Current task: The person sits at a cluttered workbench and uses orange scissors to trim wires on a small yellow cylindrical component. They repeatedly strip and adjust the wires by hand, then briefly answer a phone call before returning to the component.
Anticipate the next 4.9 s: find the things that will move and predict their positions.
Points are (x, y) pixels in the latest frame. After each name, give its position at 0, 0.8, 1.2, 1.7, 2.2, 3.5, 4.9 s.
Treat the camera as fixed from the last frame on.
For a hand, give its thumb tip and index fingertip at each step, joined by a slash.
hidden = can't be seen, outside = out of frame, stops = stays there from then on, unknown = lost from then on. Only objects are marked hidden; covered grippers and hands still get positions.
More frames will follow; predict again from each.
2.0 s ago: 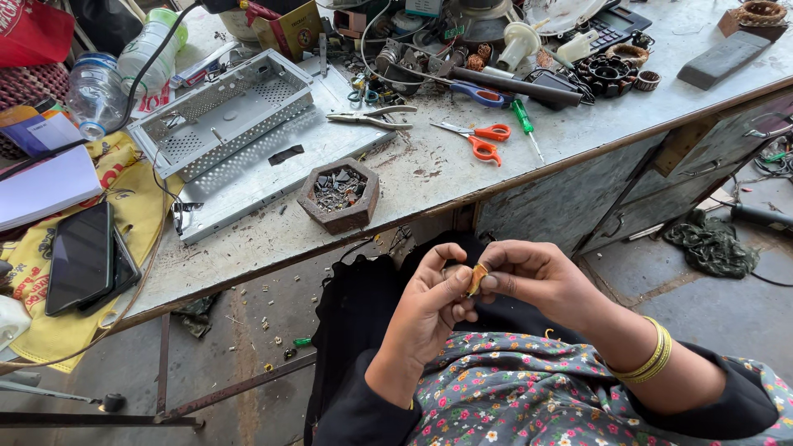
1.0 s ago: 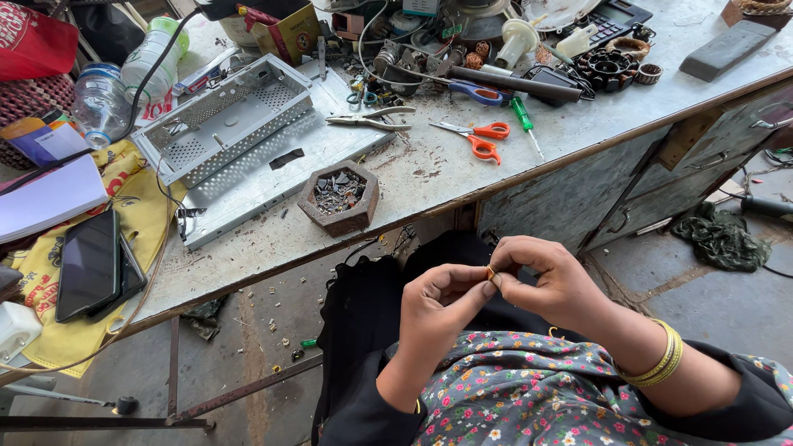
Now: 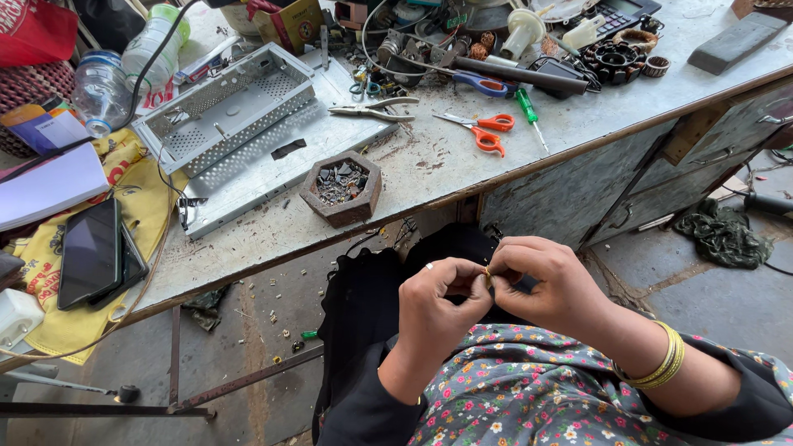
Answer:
small yellow component with copper wire: (488, 271) (488, 273) (486, 276) (489, 263) (487, 262) (484, 258) (460, 265)
left hand: (483, 278)/(482, 272) (482, 273)/(479, 265) (482, 276)/(480, 265) (481, 277)/(483, 263) (475, 270)/(482, 260) (483, 272)/(477, 254) (418, 242)/(426, 239)
right hand: (499, 285)/(501, 276) (501, 285)/(498, 274) (496, 284)/(495, 274) (497, 279)/(498, 263) (492, 280)/(490, 265) (497, 262)/(493, 259) (476, 277)/(476, 279)

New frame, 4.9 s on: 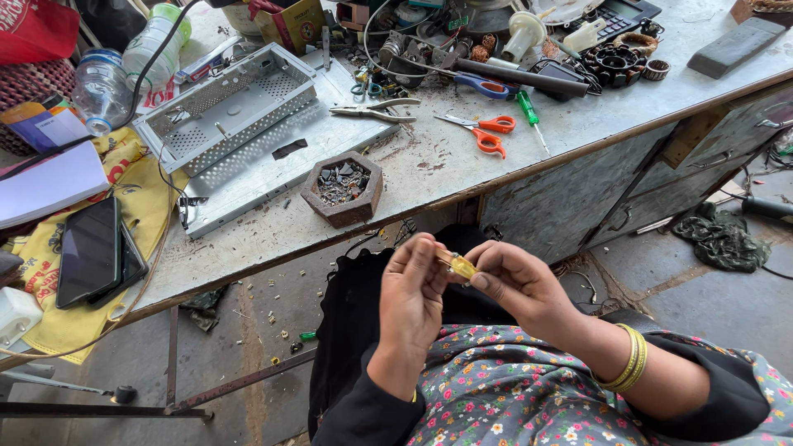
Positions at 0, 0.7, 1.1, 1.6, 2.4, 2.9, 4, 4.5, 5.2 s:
small yellow component with copper wire: (461, 266) (493, 260) (492, 260) (484, 262) (478, 237) (478, 241) hidden hidden (468, 164)
left hand: (419, 244)/(427, 241) (489, 287)/(488, 276) (482, 277)/(485, 261) (476, 272)/(475, 263) (465, 270)/(468, 263) (458, 267)/(460, 256) (153, 259)/(105, 269) (144, 269)/(81, 274) (142, 261)/(62, 262)
right hand: (477, 279)/(477, 280) (503, 260)/(522, 268) (505, 263)/(521, 270) (498, 266)/(501, 252) (483, 281)/(484, 226) (503, 254)/(497, 234) unknown

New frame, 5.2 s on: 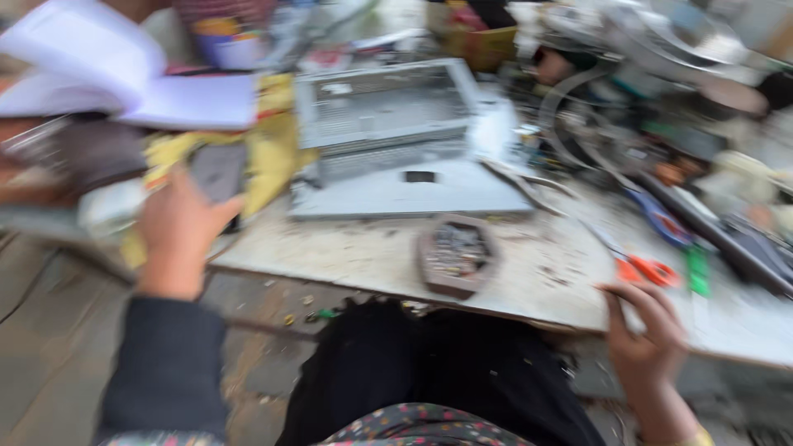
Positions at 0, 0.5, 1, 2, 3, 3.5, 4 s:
small yellow component with copper wire: (602, 287) (533, 340) (512, 380) (501, 357) (504, 380) (514, 371) (518, 368)
black smartphone with call screen: (218, 180) (227, 208) stops
left hand: (245, 206)/(186, 176) (442, 348)/(428, 300) (499, 388)/(504, 376) (493, 372)/(493, 369) (490, 374)/(501, 359) (494, 366)/(502, 361) (493, 361)/(499, 360)
right hand: (611, 295)/(613, 290) (556, 348)/(551, 337) (521, 397)/(523, 379) (509, 357)/(504, 340) (503, 394)/(500, 377) (516, 381)/(512, 367) (526, 368)/(526, 350)

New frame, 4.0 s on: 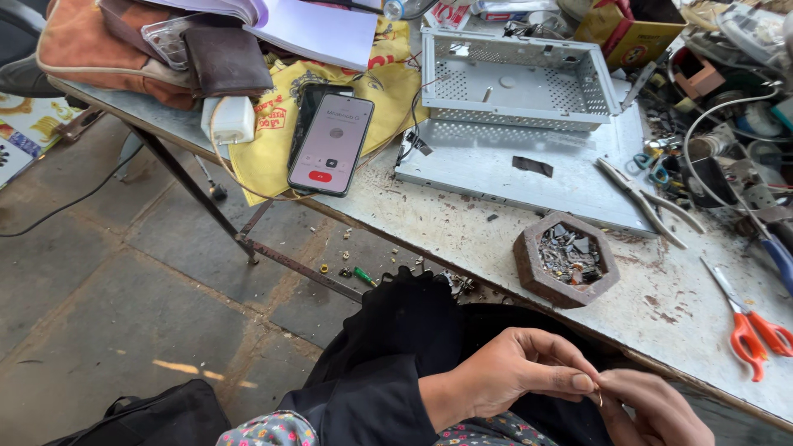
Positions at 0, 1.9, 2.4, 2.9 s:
black smartphone with call screen: (332, 144) (332, 144) (331, 142) (445, 185)
left hand: (578, 376)/(583, 377) (376, 141)/(361, 119) (346, 137)/(297, 118) (441, 180)/(431, 143)

